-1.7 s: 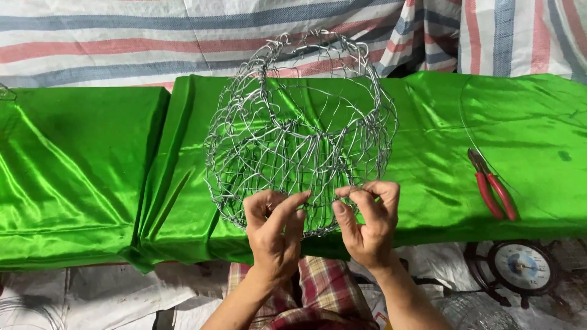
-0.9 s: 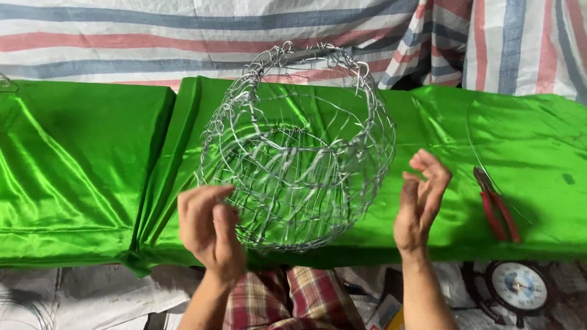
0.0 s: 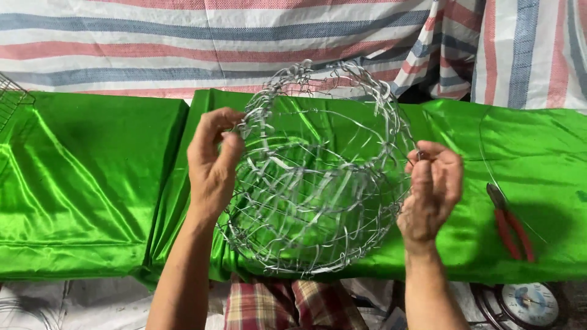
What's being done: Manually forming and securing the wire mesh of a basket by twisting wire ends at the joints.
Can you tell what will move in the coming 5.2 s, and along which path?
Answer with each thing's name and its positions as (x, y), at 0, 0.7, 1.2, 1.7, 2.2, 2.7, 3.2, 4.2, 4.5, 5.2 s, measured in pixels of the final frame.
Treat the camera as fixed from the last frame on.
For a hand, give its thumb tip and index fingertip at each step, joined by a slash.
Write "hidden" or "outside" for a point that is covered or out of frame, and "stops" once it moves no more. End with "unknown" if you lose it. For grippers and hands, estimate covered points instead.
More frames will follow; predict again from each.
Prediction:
wire mesh basket: (316, 171) (332, 144) (313, 141) (309, 143) (305, 132) (311, 128) (314, 130) (317, 145) (316, 144) (313, 141)
left hand: (242, 132)/(244, 112) (278, 8)/(289, 32) (282, 214)/(278, 199) (311, 215)/(287, 195) (298, 226)/(282, 209) (297, 205)/(302, 204) (286, 204)/(294, 193) (313, 239)/(286, 220) (304, 226)/(294, 209) (317, 233)/(292, 206)
right hand: (424, 160)/(423, 144) (416, 183)/(430, 156) (384, 181)/(373, 168) (381, 170)/(375, 172) (360, 205)/(388, 182) (376, 191)/(377, 173) (381, 190)/(383, 182) (375, 220)/(406, 191) (369, 209)/(385, 197) (392, 212)/(403, 186)

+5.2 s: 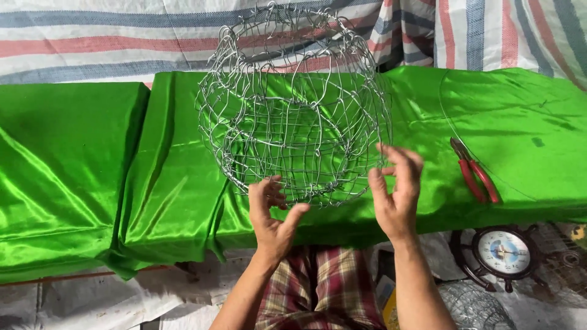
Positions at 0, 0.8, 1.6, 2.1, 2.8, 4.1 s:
wire mesh basket: (293, 108) (312, 117) (318, 108) (312, 112) (308, 110) (308, 109)
left hand: (305, 198)/(279, 176) (281, 193)/(257, 160) (299, 198)/(284, 179) (299, 199)/(287, 175) (329, 208)/(280, 174) (303, 197)/(284, 177)
right hand: (374, 166)/(382, 142) (370, 200)/(378, 200) (349, 199)/(360, 179) (338, 200)/(349, 185) (344, 203)/(351, 181) (408, 140)/(402, 126)

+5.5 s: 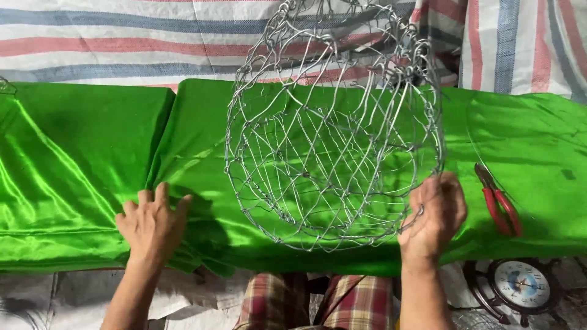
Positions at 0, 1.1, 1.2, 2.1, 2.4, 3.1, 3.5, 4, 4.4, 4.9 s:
wire mesh basket: (334, 126) (307, 126) (309, 126) (297, 128) (298, 130) (298, 128) (299, 129) (300, 117) (297, 120) (296, 126)
left hand: (188, 199)/(166, 188) (293, 216)/(265, 189) (289, 220)/(265, 190) (299, 251)/(283, 235) (305, 242)/(310, 225) (310, 241)/(311, 224) (240, 190)/(237, 173) (262, 172)/(273, 156) (246, 171)/(243, 155) (217, 55)/(232, 18)
right hand: (436, 179)/(430, 184) (386, 194)/(392, 178) (386, 196)/(398, 174) (304, 219)/(323, 181) (307, 215)/(324, 184) (307, 211)/(326, 170) (309, 205)/(350, 157) (288, 203)/(338, 148) (303, 211)/(349, 163) (380, 176)/(392, 137)

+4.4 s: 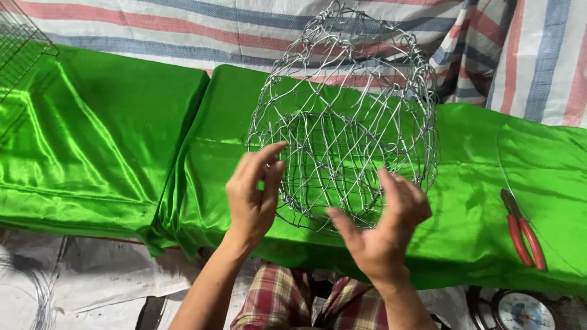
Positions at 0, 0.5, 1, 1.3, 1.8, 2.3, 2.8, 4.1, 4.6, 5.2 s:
wire mesh basket: (342, 119) (336, 125) (341, 130) (342, 132) (334, 129) (342, 137) (346, 141) (335, 140) (342, 147) (351, 151)
left hand: (279, 161)/(280, 144) (281, 40)/(294, 7) (327, 86)/(319, 32) (325, 87)/(320, 36) (289, 16)/(304, 7) (316, 35)/(322, 28) (320, 42)/(327, 35) (237, 127)/(237, 112) (299, 50)/(303, 12) (334, 81)/(326, 45)
right hand: (332, 210)/(388, 170) (409, 189)/(426, 152) (397, 196)/(427, 157) (395, 198)/(430, 159) (395, 195)/(428, 155) (397, 194)/(425, 157) (399, 198)/(428, 160) (432, 158)/(429, 126) (430, 162)/(448, 108) (444, 164)/(447, 120)

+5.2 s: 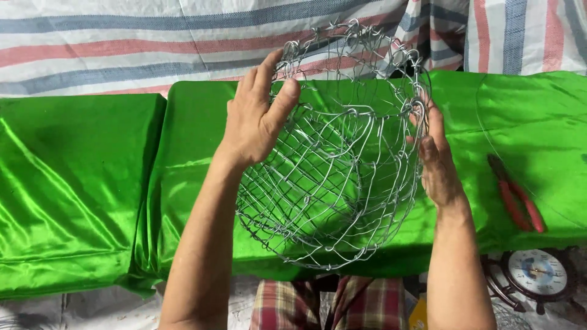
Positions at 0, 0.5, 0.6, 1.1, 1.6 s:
wire mesh basket: (332, 149) (318, 143) (317, 144) (324, 151) (308, 155)
left hand: (292, 88)/(279, 48) (220, 73)/(226, 36) (185, 100)/(195, 65) (195, 112)/(215, 97) (227, 62)/(261, 62)
right hand: (427, 143)/(423, 94) (418, 146)/(418, 100) (428, 147)/(426, 107) (446, 174)/(420, 146) (383, 263)/(388, 219)

